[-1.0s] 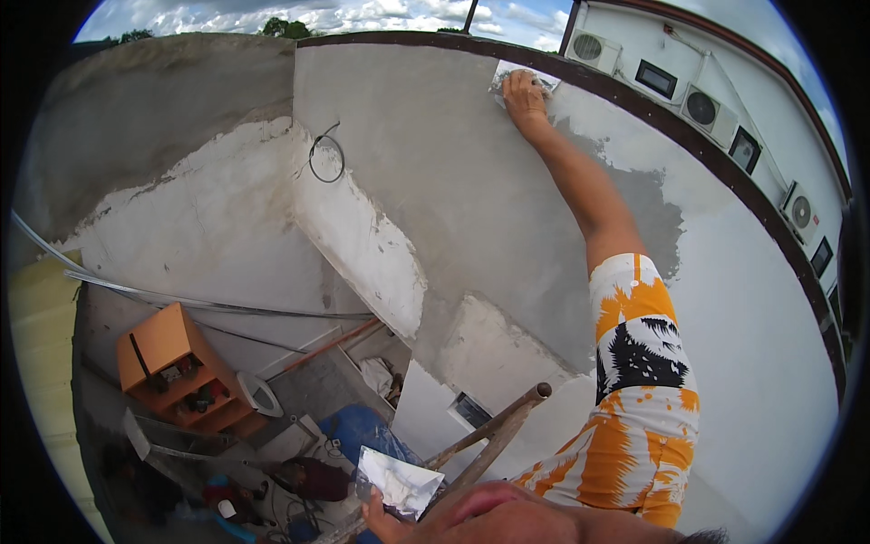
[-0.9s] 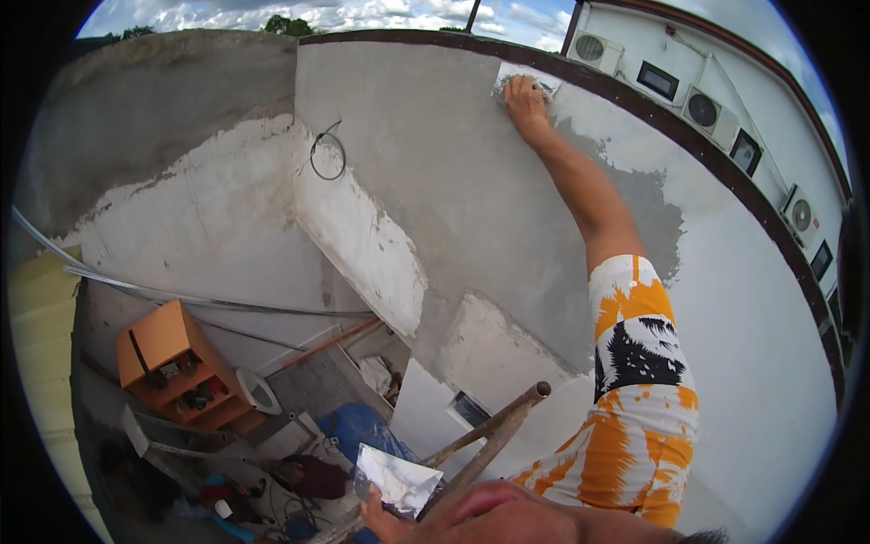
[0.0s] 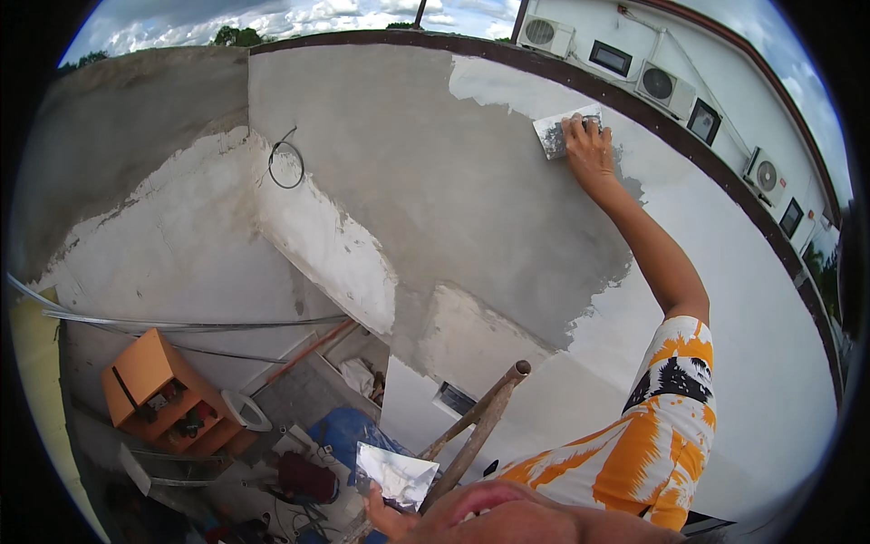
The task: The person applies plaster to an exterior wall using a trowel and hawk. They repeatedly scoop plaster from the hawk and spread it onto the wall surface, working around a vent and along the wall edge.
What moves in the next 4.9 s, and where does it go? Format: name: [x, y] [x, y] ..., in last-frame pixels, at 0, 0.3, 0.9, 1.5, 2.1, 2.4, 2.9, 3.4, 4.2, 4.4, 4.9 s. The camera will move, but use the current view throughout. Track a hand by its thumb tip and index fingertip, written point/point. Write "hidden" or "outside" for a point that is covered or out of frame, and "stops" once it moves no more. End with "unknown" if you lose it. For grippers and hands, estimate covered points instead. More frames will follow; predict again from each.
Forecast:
plaster-smeared steel scraper trowel: [567, 132] [591, 159] [470, 100] [609, 156] [584, 114] [584, 115] [608, 135] [633, 142] [541, 153] [465, 98] [643, 180]
right hand: [575, 138]/[570, 119] [594, 167]/[590, 148] [468, 102]/[470, 92] [618, 165]/[613, 147] [571, 123]/[573, 101] [572, 121]/[570, 98] [598, 145]/[598, 121] [625, 156]/[627, 132] [545, 169]/[536, 152] [471, 107]/[470, 99] [649, 192]/[641, 169]

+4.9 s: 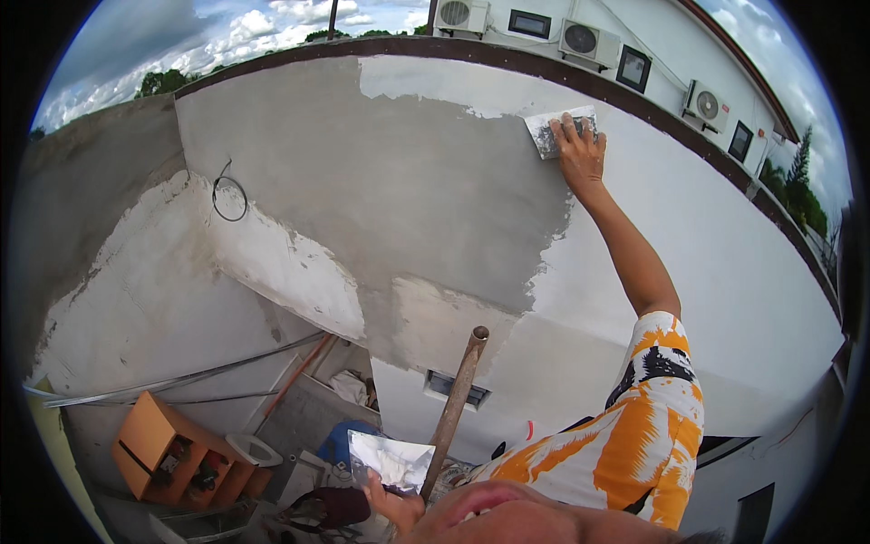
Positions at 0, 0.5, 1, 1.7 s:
plaster-smeared steel scraper trowel: [560, 132] [564, 268] [536, 416] [550, 399]
shiny steel plaster-holding blade (hawk): [390, 464] [389, 452] [483, 446] [528, 431]
left hand: [368, 474]/[367, 463] [372, 458]/[367, 449] [463, 458]/[457, 449] [507, 447]/[500, 433]
right hand: [568, 142]/[556, 122] [579, 269]/[561, 258] [535, 422]/[520, 418] [557, 396]/[546, 402]

